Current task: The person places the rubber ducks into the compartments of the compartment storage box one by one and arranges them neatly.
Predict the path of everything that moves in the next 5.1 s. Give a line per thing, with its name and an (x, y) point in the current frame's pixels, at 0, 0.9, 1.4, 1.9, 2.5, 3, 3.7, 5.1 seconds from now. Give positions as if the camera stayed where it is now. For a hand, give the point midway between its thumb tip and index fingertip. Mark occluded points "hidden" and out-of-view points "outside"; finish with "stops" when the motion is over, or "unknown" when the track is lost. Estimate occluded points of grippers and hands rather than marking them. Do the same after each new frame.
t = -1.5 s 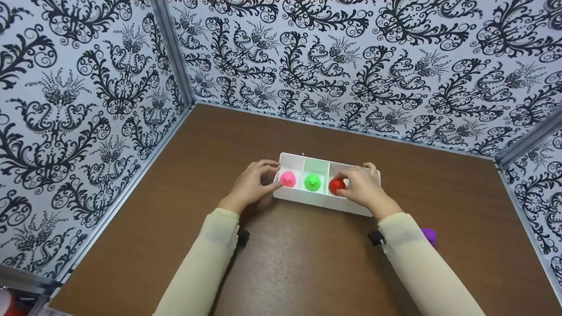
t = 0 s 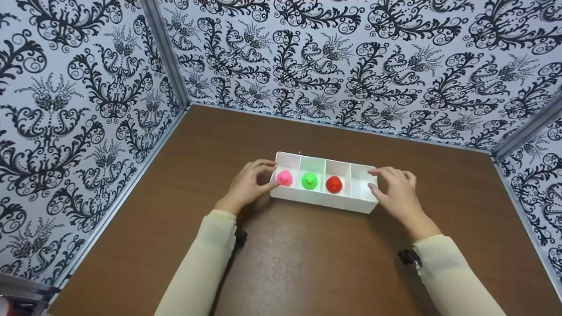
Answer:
purple rubber duck: (423, 233) (423, 233) (423, 233) (423, 233) (423, 232) (423, 232) (421, 221) (398, 190)
right hand: (372, 180) (409, 201) (417, 219) (420, 229) (427, 233) (424, 234) (424, 224) (400, 192)

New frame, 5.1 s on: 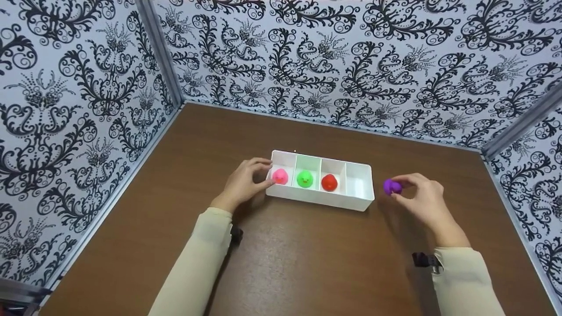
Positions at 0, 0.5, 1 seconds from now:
purple rubber duck: (393, 187) (380, 179) (365, 176)
right hand: (394, 190) (382, 182) (367, 179)

